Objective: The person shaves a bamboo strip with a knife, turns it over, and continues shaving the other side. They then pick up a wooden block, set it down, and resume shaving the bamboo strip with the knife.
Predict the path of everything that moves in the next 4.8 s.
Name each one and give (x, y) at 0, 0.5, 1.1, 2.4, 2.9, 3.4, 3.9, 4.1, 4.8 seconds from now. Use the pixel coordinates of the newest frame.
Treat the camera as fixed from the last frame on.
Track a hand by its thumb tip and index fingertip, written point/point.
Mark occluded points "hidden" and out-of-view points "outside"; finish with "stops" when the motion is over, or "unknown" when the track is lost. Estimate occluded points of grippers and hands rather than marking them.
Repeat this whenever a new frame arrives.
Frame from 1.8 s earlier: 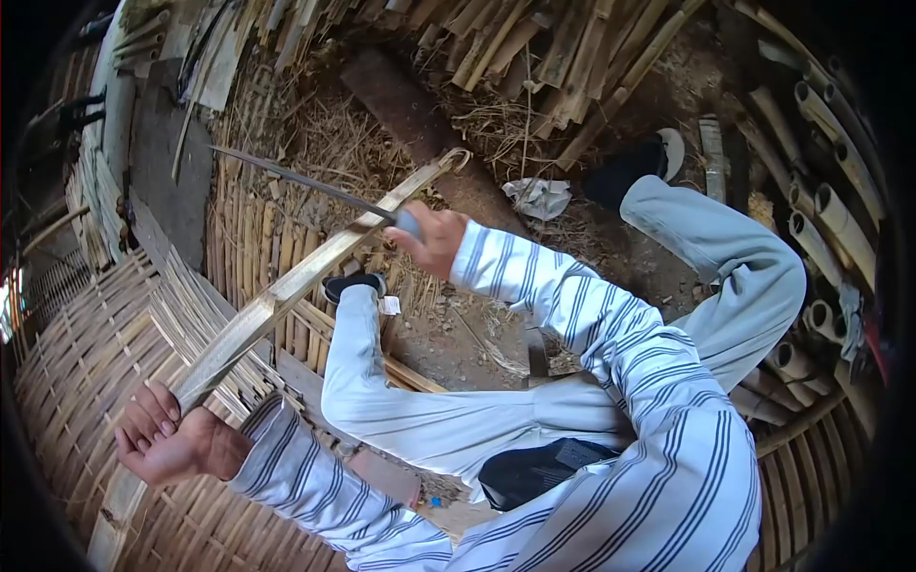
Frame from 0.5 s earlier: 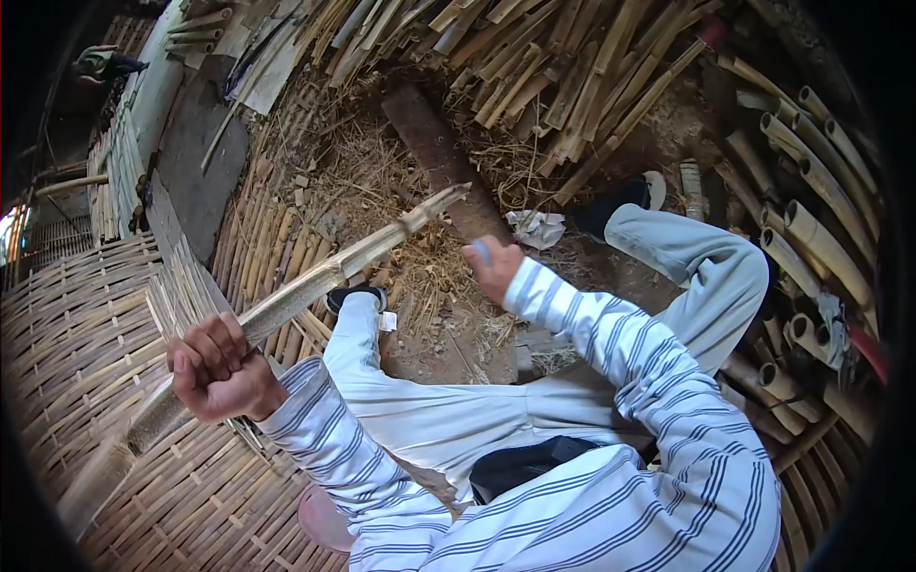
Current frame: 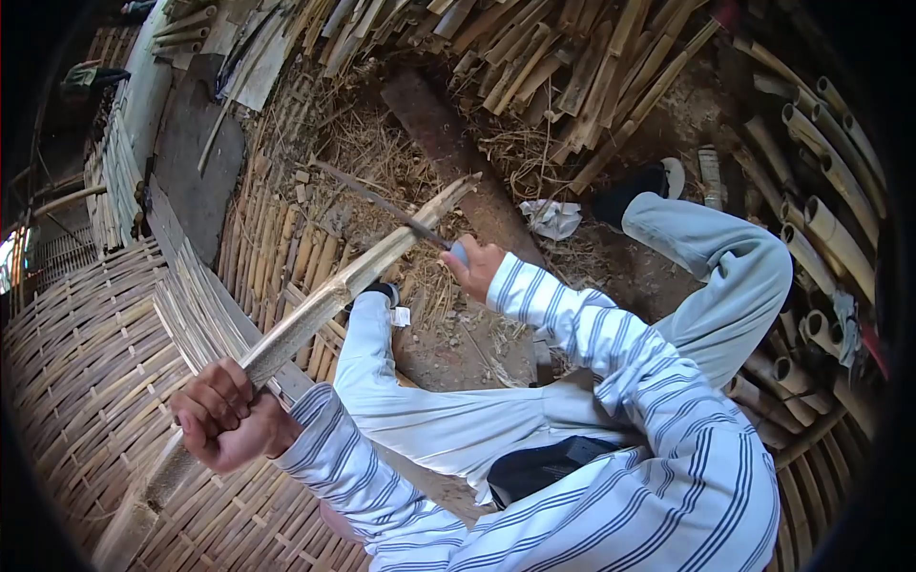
long split bamboo strip: (286, 340) (301, 323) (318, 314) (293, 338) (214, 473) (194, 390) (236, 386) (251, 395) (305, 339)
long knife with blue handle: (398, 214) (441, 197) (435, 241) (491, 203) (514, 198) (580, 206) (484, 219) (432, 253) (416, 217)
left hand: (179, 414)/(214, 428) (192, 420)/(216, 427) (215, 441)/(226, 434) (183, 410)/(209, 425) (204, 438)/(228, 448) (155, 387)/(168, 365) (213, 368)/(241, 386) (231, 379)/(256, 395) (254, 377)/(276, 397)
right hand: (451, 251)/(468, 245) (463, 226)/(483, 229) (463, 250)/(472, 248) (508, 234)/(524, 222) (522, 241)/(540, 248) (581, 268)/(584, 270) (517, 265)/(529, 257) (461, 277)/(473, 265) (466, 238)/(483, 233)

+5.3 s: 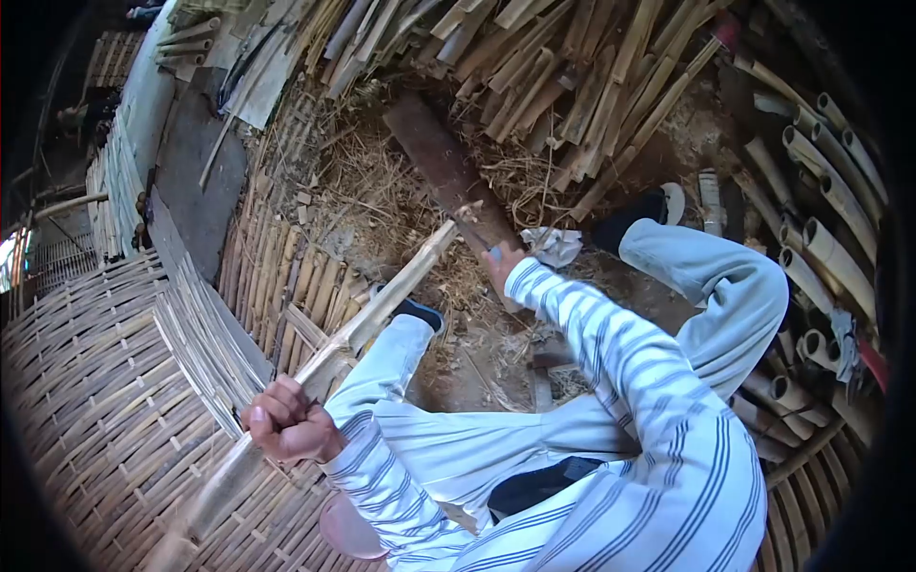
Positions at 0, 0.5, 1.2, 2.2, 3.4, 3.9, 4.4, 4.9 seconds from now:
long split bamboo strip: (318, 372) (304, 380) (280, 360) (266, 326) (279, 346) (285, 355) stops
long knife with blue handle: (465, 229) (502, 230) (496, 234) (514, 223) (408, 214) (418, 237) (459, 210) (489, 238)
left hand: (252, 405)/(274, 425) (250, 400)/(271, 424) (221, 366)/(248, 388) (199, 326)/(221, 349) (216, 363)/(233, 377) (224, 371)/(242, 380) (228, 375)/(246, 388) (226, 373)/(242, 378)
right hand: (480, 264)/(495, 249) (516, 261)/(529, 252) (515, 254)/(531, 255) (523, 249)/(530, 240) (469, 261)/(474, 249) (469, 261)/(479, 251) (485, 243)/(501, 236) (508, 259)/(521, 245)

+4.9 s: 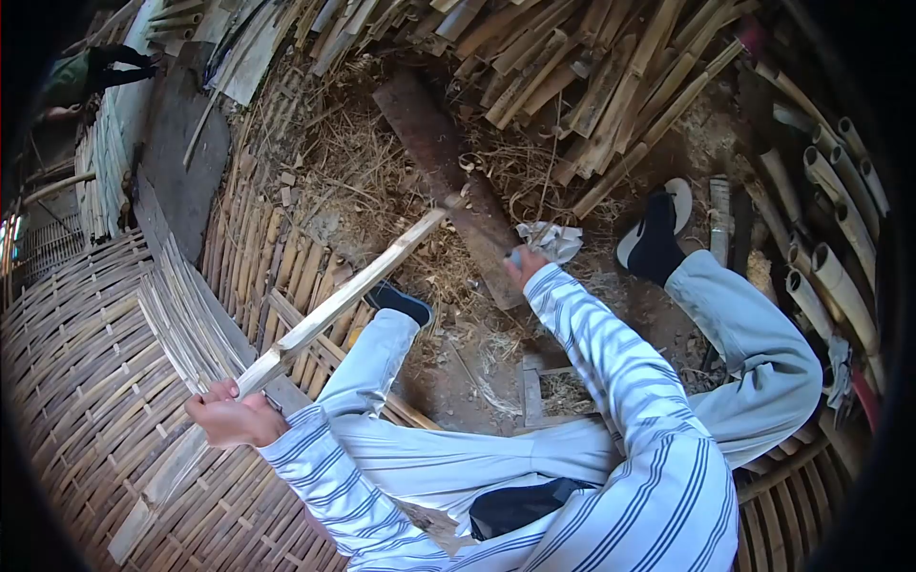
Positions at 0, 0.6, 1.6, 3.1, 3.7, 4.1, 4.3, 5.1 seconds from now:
long split bamboo strip: (261, 372) (266, 369) (253, 377) (266, 387) (278, 396) (283, 385) stops
long knife with blue handle: (484, 232) (427, 224) (505, 236) (513, 245) (436, 235) (405, 272) (443, 239) (419, 231)
left hand: (197, 395)/(213, 400) (196, 397)/(214, 406) (192, 396)/(210, 411) (200, 405)/(226, 429) (214, 417)/(240, 440) (210, 413)/(237, 438) stops
right hand: (503, 257)/(518, 241) (470, 249)/(484, 236) (518, 263)/(536, 247) (523, 269)/(540, 249) (495, 275)/(512, 259) (474, 307)/(489, 292) (483, 278)/(502, 265) (468, 283)/(477, 271)

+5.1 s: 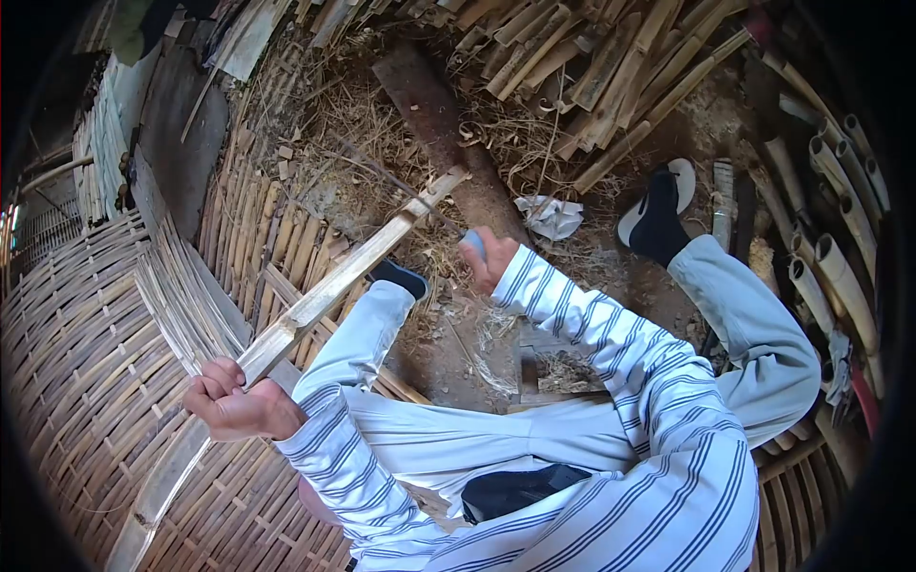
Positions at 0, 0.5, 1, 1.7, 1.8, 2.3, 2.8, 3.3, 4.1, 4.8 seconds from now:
long split bamboo strip: (268, 350) (260, 360) (263, 371) (269, 366) (268, 363) (274, 355) (287, 355) (289, 348) (268, 362) (220, 351)
long knife with blue handle: (415, 196) (424, 216) (437, 213) (393, 190) (403, 201) (441, 202) (406, 212) (440, 190) (497, 196) (496, 218)
left hand: (190, 379)/(217, 402) (196, 377)/(218, 398) (202, 385)/(225, 406) (207, 391)/(233, 415) (200, 389)/(231, 415) (199, 383)/(226, 406) (212, 394)/(236, 417) (208, 392)/(233, 418) (208, 397)/(228, 420) (173, 344)/(185, 354)
right hand: (465, 250)/(474, 239) (481, 261)/(497, 250) (485, 257)/(499, 244) (452, 246)/(465, 239) (452, 248)/(468, 239) (468, 234)/(487, 227) (453, 247)/(473, 235) (479, 231)/(479, 219) (526, 233)/(543, 225) (519, 282)/(533, 254)

